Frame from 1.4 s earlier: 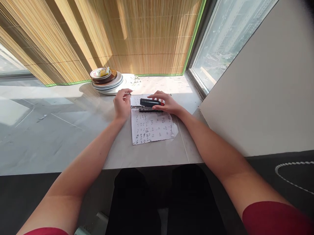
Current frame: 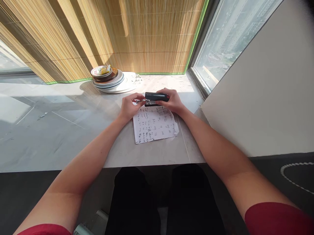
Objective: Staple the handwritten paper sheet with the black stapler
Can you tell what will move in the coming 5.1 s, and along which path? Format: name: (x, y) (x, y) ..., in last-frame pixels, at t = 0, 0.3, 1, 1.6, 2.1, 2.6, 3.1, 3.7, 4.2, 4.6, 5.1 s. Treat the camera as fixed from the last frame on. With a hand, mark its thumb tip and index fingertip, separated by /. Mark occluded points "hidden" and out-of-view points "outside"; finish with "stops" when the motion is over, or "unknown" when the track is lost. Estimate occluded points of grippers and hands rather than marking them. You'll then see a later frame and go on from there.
black stapler: (156, 99) (158, 97) (166, 95) (160, 101) (158, 100) (157, 100) (155, 103) (167, 87) (172, 92) (178, 105) (177, 107)
handwritten paper sheet: (154, 121) (154, 121) (154, 121) (154, 121) (154, 121) (154, 121) (154, 121) (154, 121) (148, 117) stops
left hand: (147, 102)/(145, 98) (146, 100)/(146, 99) (145, 102)/(147, 101) (150, 105)/(149, 105) (148, 104)/(147, 104) (149, 103)/(146, 104) (149, 105)/(135, 108) (150, 103)/(142, 106) (147, 112)/(153, 108) (155, 114)/(158, 105) (159, 121)/(165, 113)
right hand: (155, 103)/(155, 96) (157, 101)/(157, 94) (168, 89)/(167, 89) (160, 95)/(160, 96) (158, 95)/(158, 96) (158, 95)/(157, 96) (157, 98)/(156, 98) (170, 82)/(167, 84) (171, 89)/(174, 89) (180, 102)/(177, 99) (177, 105)/(173, 102)

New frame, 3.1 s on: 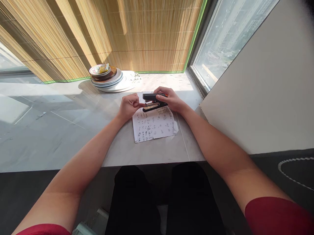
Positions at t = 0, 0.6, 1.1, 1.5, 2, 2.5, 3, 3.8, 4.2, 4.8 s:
black stapler: (155, 101) (166, 85) (171, 91) (178, 103) (177, 106) (168, 109) (166, 108) (166, 110) (178, 104) (171, 94)
handwritten paper sheet: (154, 119) (154, 119) (148, 115) (147, 113) (148, 114) (150, 115) (149, 115) (149, 115) (149, 115) (150, 118)
left hand: (148, 104)/(134, 107) (149, 102)/(141, 105) (146, 111)/(152, 106) (154, 113)/(158, 104) (158, 119)/(165, 112) (159, 126)/(167, 118) (157, 128)/(166, 119) (157, 129)/(166, 121) (153, 129)/(163, 121) (150, 111)/(153, 109)
right hand: (156, 97)/(156, 96) (169, 80)/(166, 82) (171, 87)/(174, 87) (179, 100)/(177, 98) (177, 103)/(172, 100) (167, 109)/(158, 104) (166, 108)/(158, 103) (163, 113)/(155, 110) (178, 105)/(173, 97) (167, 93)/(171, 91)

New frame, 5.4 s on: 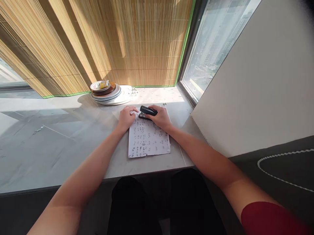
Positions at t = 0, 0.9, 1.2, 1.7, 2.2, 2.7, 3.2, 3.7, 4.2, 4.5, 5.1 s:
black stapler: (148, 113) (170, 115) (160, 117) (132, 122) (157, 121) (152, 119) (152, 117) (153, 117) (152, 117) (151, 117) (149, 109)
handwritten paper sheet: (149, 133) (167, 133) (153, 135) (124, 143) (151, 144) (148, 140) stops
left hand: (133, 114)/(139, 112) (129, 112)/(135, 110) (123, 108)/(126, 105) (86, 104)/(84, 115) (137, 120)/(141, 120) (135, 118)/(138, 121) (136, 117)/(137, 116) (135, 108)/(138, 111) (132, 104)/(136, 109) (130, 102)/(135, 108) (129, 100)/(135, 107)
right hand: (144, 114)/(146, 111) (169, 100)/(168, 101) (155, 111)/(150, 107) (127, 117)/(125, 106) (149, 115)/(146, 109) (151, 122)/(153, 120) (154, 114)/(148, 110) (161, 116)/(152, 116) (159, 116)/(151, 116) (151, 120)/(147, 114) (148, 115)/(143, 112)

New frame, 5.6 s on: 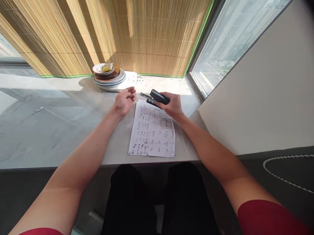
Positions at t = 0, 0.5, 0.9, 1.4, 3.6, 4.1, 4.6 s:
black stapler: (159, 99) (153, 107) (156, 108) (156, 108) (156, 108) (156, 108) (152, 107)
left hand: (133, 91)/(134, 87) (148, 102)/(143, 93) (129, 84)/(130, 90) (131, 101)/(134, 97) (134, 96)/(134, 95) (140, 97)/(138, 97) (146, 108)/(143, 100)
right hand: (155, 102)/(155, 95) (147, 110)/(140, 101) (168, 92)/(165, 91) (175, 99)/(173, 99) unknown

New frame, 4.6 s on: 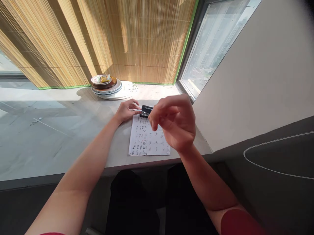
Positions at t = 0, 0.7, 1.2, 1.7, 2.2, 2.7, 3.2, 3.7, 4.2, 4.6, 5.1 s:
black stapler: (148, 112) (150, 111) (152, 111) (153, 109) (153, 111) (153, 110) (154, 110) (153, 112) (160, 104) (184, 113) (182, 125)
left hand: (142, 113)/(139, 106) (142, 113)/(140, 112) (142, 114)/(141, 112) (143, 113)/(141, 112) (144, 113)/(142, 111) (144, 113)/(143, 112) (144, 112)/(142, 111) (147, 113)/(142, 108) (147, 112)/(147, 108) (146, 120)/(148, 116) (160, 135)/(166, 122)
right hand: (159, 110)/(156, 102) (150, 113)/(147, 106) (151, 112)/(147, 105) (153, 110)/(150, 104) (152, 112)/(148, 106) (153, 112)/(150, 105) (154, 110)/(151, 104) (154, 111)/(150, 105) (160, 104)/(157, 96) (184, 113)/(184, 106) (180, 126)/(176, 118)

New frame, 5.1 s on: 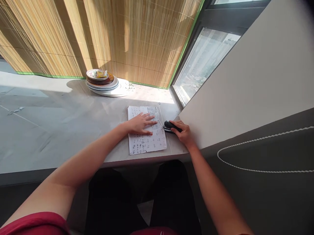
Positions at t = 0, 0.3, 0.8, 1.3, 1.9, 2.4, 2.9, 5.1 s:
black stapler: (172, 127) (170, 128) (163, 128) (163, 128) (162, 129) (167, 127) (144, 119) (151, 127)
left hand: (152, 135)/(159, 124) (152, 137)/(160, 126) (152, 137)/(159, 128) (152, 137)/(158, 129) (153, 137)/(158, 128) (151, 137)/(158, 122) (124, 103)/(127, 106) unknown
right hand: (171, 128)/(169, 121) (169, 129)/(165, 123) (163, 130)/(157, 125) (163, 130)/(157, 125) (164, 131)/(155, 126) (168, 129)/(166, 120) (145, 122)/(145, 115) (148, 113)/(144, 109)

